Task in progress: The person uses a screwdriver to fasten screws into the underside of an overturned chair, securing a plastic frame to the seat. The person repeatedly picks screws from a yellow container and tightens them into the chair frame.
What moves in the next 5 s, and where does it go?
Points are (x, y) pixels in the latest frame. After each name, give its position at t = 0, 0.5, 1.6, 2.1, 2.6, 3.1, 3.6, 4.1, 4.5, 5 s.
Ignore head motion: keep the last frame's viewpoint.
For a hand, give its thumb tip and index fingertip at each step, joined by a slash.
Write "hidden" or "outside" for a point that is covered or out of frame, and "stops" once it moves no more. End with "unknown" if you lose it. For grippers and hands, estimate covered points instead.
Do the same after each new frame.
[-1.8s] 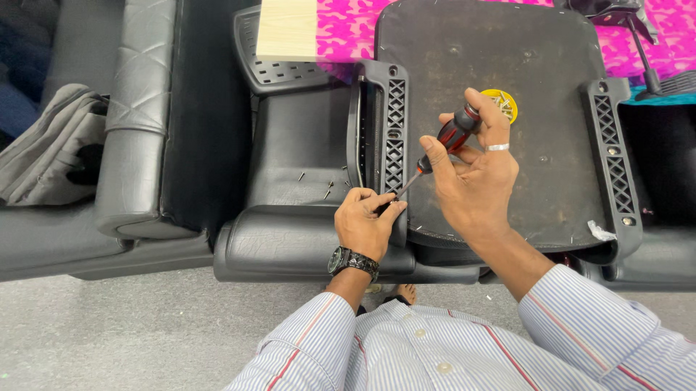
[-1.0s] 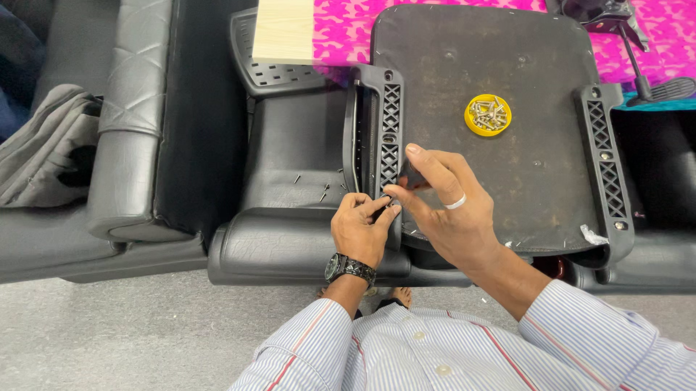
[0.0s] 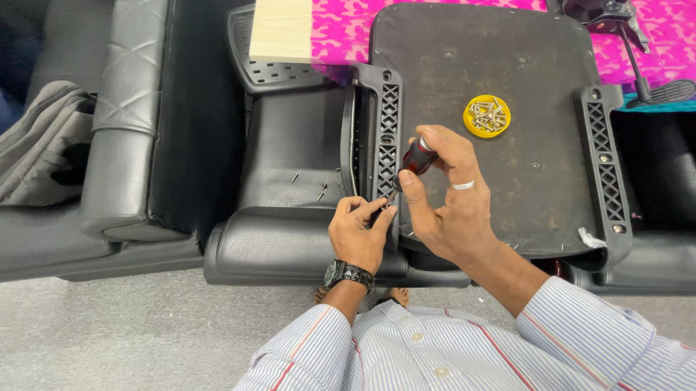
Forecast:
red and black screwdriver: (412, 166) (412, 159) (416, 163) (415, 161) (413, 168) (415, 176) (409, 182) (411, 184) (414, 180) (407, 180)
left hand: (394, 209)/(383, 199) (396, 213)/(385, 198) (407, 239)/(366, 199) (409, 236)/(368, 199) (400, 221)/(378, 197) (386, 221)/(380, 206) (388, 225)/(383, 210) (390, 227)/(387, 211) (387, 224)/(384, 209) (387, 222)/(382, 209)
right hand: (403, 174)/(428, 136) (404, 164)/(424, 128) (407, 171)/(439, 127) (406, 169)/(437, 126) (404, 176)/(434, 139) (410, 183)/(437, 145) (394, 187)/(429, 156) (395, 184)/(427, 156) (401, 184)/(434, 154) (398, 182)/(429, 151)

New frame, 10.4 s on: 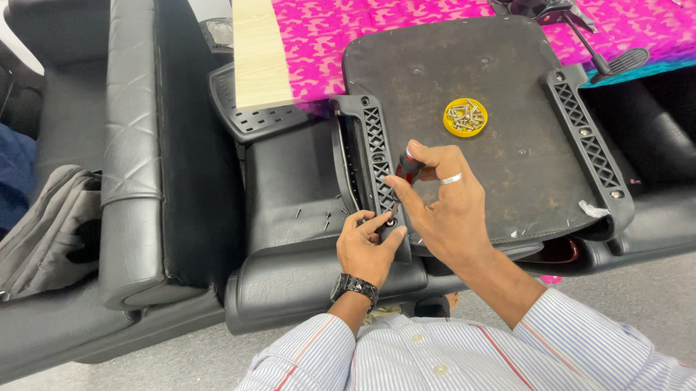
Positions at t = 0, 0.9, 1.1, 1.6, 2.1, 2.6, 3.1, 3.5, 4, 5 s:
left hand: (403, 231)/(389, 212) (412, 269)/(388, 206) (414, 270)/(387, 205) (414, 269)/(385, 203) (413, 269)/(384, 204) (411, 269)/(382, 203) (412, 269)/(384, 203) (413, 268)/(383, 202) (413, 268)/(380, 197) (414, 267)/(379, 196)
right hand: (394, 180)/(415, 146) (400, 184)/(417, 140) (401, 183)/(417, 141) (401, 185)/(415, 142) (401, 186)/(417, 144) (405, 187)/(416, 150) (408, 183)/(427, 150) (396, 183)/(416, 153) (396, 184)/(419, 153) (402, 190)/(423, 155)

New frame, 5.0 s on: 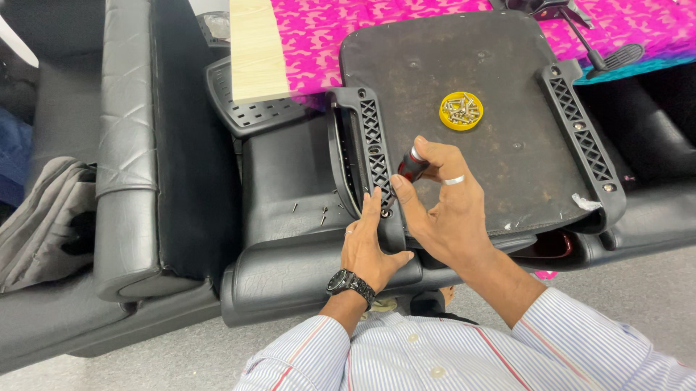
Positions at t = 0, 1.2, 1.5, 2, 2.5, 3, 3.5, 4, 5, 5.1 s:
red and black screwdriver: (407, 171) (404, 171) (402, 179) (400, 170) (399, 173) (397, 176) stops
right hand: (398, 182)/(419, 146) (398, 186)/(415, 149) (392, 188)/(410, 154) (393, 182)/(410, 148) (388, 178)/(408, 146) (384, 182)/(404, 149) (391, 184)/(403, 150) (386, 186)/(402, 154) stops

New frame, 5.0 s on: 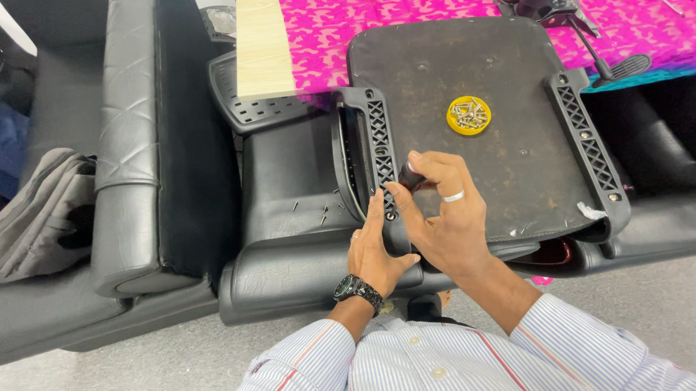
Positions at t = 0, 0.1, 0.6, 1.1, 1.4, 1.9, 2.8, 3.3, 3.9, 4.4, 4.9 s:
left hand: (416, 262)/(374, 191) (417, 259)/(375, 188) (416, 258)/(374, 188) (416, 259)/(375, 189) (417, 259)/(377, 188) (415, 257)/(377, 189) (415, 257)/(377, 193) (416, 258)/(370, 202) stops
right hand: (397, 188)/(415, 158) (400, 188)/(415, 158) (402, 190)/(414, 153) (404, 188)/(419, 157) (406, 182)/(428, 147) (400, 190)/(413, 154) (407, 181)/(428, 148) (407, 178)/(432, 145) stops

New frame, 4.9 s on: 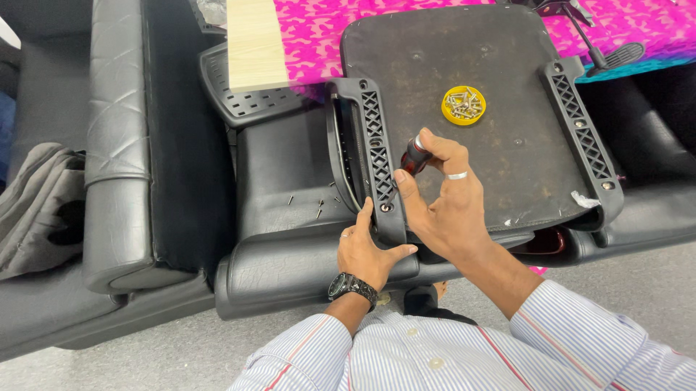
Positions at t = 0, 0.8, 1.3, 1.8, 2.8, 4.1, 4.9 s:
right hand: (401, 175)/(425, 139) (386, 175)/(408, 144) (398, 170)/(421, 137) (395, 172)/(421, 142) (402, 174)/(421, 137) (401, 173)/(423, 135) (402, 177)/(424, 141)

